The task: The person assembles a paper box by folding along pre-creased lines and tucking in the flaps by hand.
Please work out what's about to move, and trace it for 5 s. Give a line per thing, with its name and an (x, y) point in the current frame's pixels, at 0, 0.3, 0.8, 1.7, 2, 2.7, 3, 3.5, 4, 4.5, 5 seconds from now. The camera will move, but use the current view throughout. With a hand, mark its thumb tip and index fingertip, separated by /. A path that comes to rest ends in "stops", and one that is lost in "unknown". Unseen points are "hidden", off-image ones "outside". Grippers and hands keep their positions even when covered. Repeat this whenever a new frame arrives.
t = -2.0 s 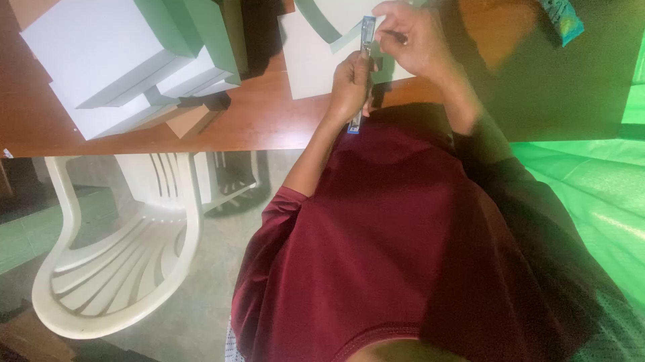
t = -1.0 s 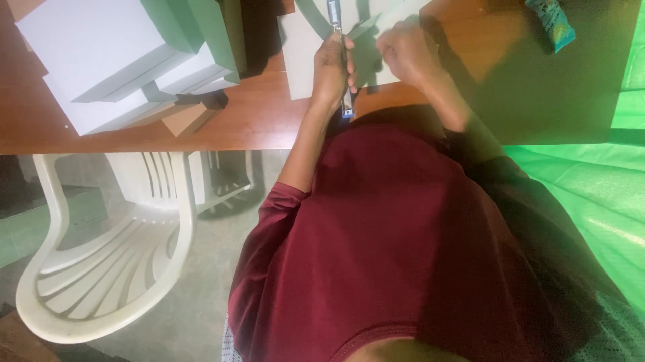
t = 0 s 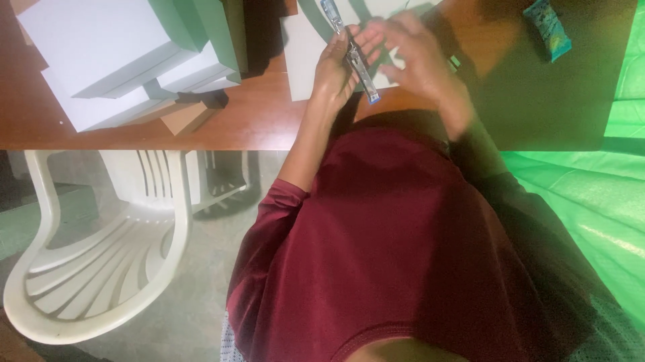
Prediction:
blue and silver stapler: (352, 52) (354, 51) (378, 31) (391, 7) (385, 11) (394, 8) (391, 11) (417, 12) (416, 13) (403, 12) (375, 27)
white paper box with lid flap: (363, 10) (363, 10) (363, 10) (343, 13) (339, 17) (350, 22) (350, 21) (349, 28) (350, 31) (340, 29) (339, 14)
left hand: (339, 32)/(358, 28) (339, 29)/(357, 19) (368, 42)/(381, 28) (333, 59)/(336, 40) (341, 59)/(343, 53) (320, 39)/(303, 30) (313, 42)/(313, 37) (295, 24)/(296, 18) (295, 25)/(294, 21) (361, 64)/(361, 51) (355, 47)/(359, 30)
right hand: (383, 68)/(374, 27) (370, 77)/(350, 63) (377, 35)/(393, 1) (381, 18)/(385, 6) (378, 22)/(377, 16) (389, 19)/outside (388, 24)/outside (411, 21)/(412, 12) (412, 18)/(413, 12) (401, 17)/(404, 12) (390, 20)/(381, 17)

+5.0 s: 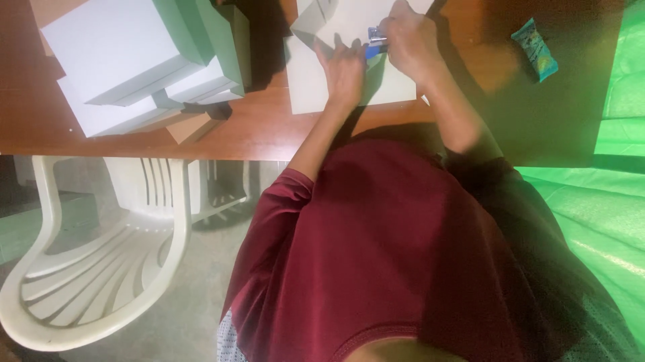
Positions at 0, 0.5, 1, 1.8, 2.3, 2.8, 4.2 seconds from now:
blue and silver stapler: (378, 41) (380, 43) (385, 42) (417, 6) hidden hidden (363, 35)
white paper box with lid flap: (349, 28) (347, 28) (347, 32) (349, 45) (346, 46) stops
left hand: (358, 59)/(362, 43) (356, 63)/(366, 49) (375, 69)/(375, 49) (363, 92)/(364, 65) (358, 95)/(370, 67) (357, 90)/(368, 72) (353, 83)/(360, 70)
right hand: (392, 35)/(384, 33) (396, 38)/(386, 31) (396, 46)/(389, 36) (427, 10)/(434, 4) unknown

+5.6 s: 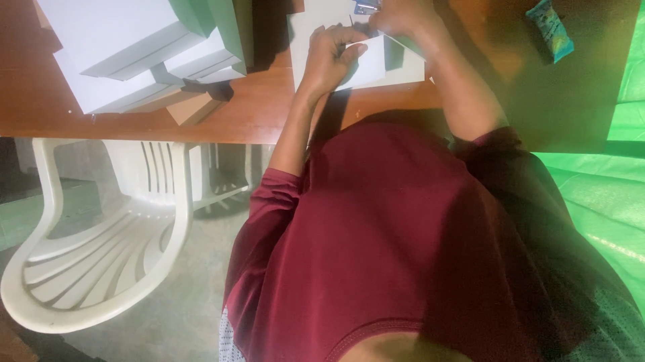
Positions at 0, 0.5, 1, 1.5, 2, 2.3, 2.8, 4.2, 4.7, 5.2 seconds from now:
blue and silver stapler: (367, 6) (367, 7) (367, 7) (370, 6) (369, 6) (369, 4) (401, 17) (404, 64) stops
white paper box with lid flap: (368, 48) (369, 48) (369, 49) (373, 51) (377, 53) (378, 54) (381, 54) (382, 44) stops
left hand: (364, 48)/(365, 45) (363, 47)/(365, 42) (365, 48)/(366, 43) (370, 54)/(369, 47) (372, 58)/(372, 51) (374, 60)/(373, 52) (373, 63)/(375, 58) (379, 57)/(381, 53) (378, 55)/(386, 48) (379, 54)/(384, 48)
right hand: (375, 21)/(377, 6) (376, 17)/(377, 5) (375, 18)/(378, 4) (374, 23)/(376, 6) (372, 22)/(374, 7) (367, 20)/(371, 3) (386, 32)/(388, 23) (400, 89)/(405, 42) (412, 80)/(402, 43) (417, 55)/(406, 43)

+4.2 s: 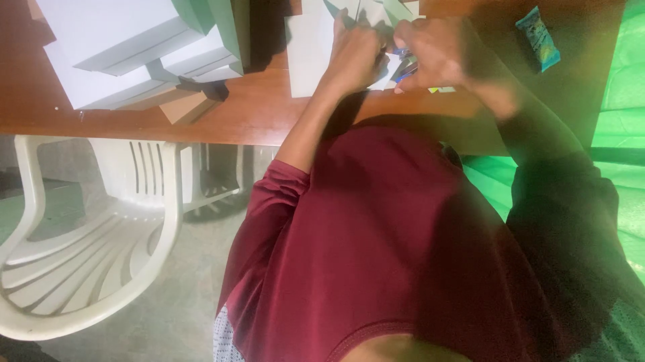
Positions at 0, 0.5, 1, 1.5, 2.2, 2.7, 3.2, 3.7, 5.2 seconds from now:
blue and silver stapler: (405, 65) (408, 66) (405, 64) (400, 61) (395, 61) (401, 65) (400, 65) (401, 64) (396, 77)
white paper box with lid flap: (383, 45) (385, 44) (387, 44) (387, 41) (387, 39) (388, 38) (388, 38) (390, 37) (373, 65)
left hand: (379, 58)/(382, 54) (379, 56)/(387, 49) (380, 55)/(385, 49) (380, 51)/(385, 46) (380, 53)/(383, 45) (382, 54)/(384, 47) (381, 53)/(381, 51) (382, 54)/(385, 49) (371, 40)/(348, 2)
right hand: (400, 91)/(407, 44) (413, 81)/(404, 45) (419, 57)/(409, 44) (411, 48)/(413, 44) (390, 86)/(406, 43) (397, 80)/(400, 49) (397, 80)/(395, 48) (397, 80)/(401, 52) (399, 82)/(402, 66)

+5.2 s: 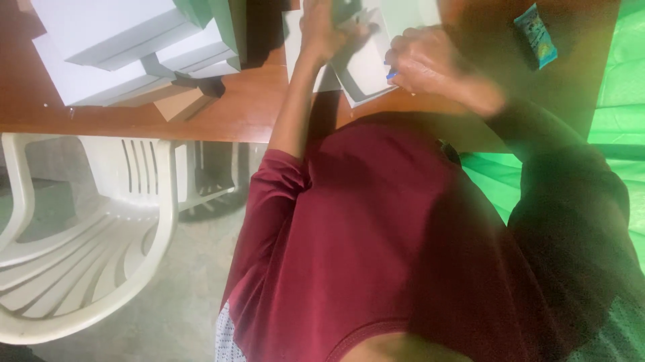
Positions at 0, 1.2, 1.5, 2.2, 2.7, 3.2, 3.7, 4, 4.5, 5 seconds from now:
blue and silver stapler: (392, 74) outside outside outside outside outside (379, 5) (377, 4) (374, 7) (372, 8)
white paper box with lid flap: (369, 62) (380, 51) (378, 42) (370, 34) (372, 34) (372, 34) (371, 33) (371, 35) stops
left hand: (368, 37)/outside (348, 51)/(346, 24) (373, 89)/(350, 10) (381, 53)/outside (381, 55)/outside (384, 55)/outside (379, 56)/outside (381, 58)/outside (384, 59)/outside (386, 59)/outside
right hand: (395, 79)/(398, 64) outside outside outside (360, 5)/outside (361, 3)/outside (372, 11)/(380, 23) (366, 14)/(370, 22) (357, 19)/(373, 22) (357, 16)/(371, 9)

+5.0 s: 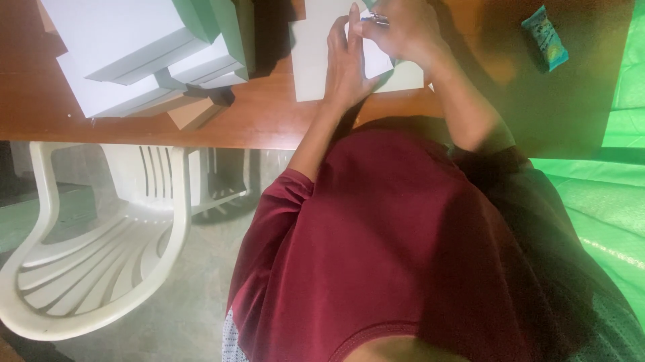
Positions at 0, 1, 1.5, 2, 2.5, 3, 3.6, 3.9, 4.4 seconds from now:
blue and silver stapler: (376, 20) (380, 20) (379, 20) (377, 25) (365, 40) (358, 38) (351, 58) (371, 50) (370, 44)
white paper box with lid flap: (378, 50) (380, 52) (380, 51) (378, 50) (385, 44) (387, 24) (388, 36) stops
left hand: (391, 68)/(351, 7) (388, 71)/(359, 8) (388, 70)/(357, 8) (385, 79)/(361, 13) (379, 54)/(359, 12) (345, 22)/(361, 31) (331, 24)/(342, 34) (341, 27)/(346, 28) (349, 52)/(345, 44)
right hand: (360, 29)/(375, 20) (363, 31)/(376, 29) (364, 30)/(375, 21) (369, 33)/(375, 27) (355, 42)/(368, 43) (357, 45)/(362, 46) (345, 72)/(361, 58) (361, 62)/(371, 56) (360, 55)/(365, 48)

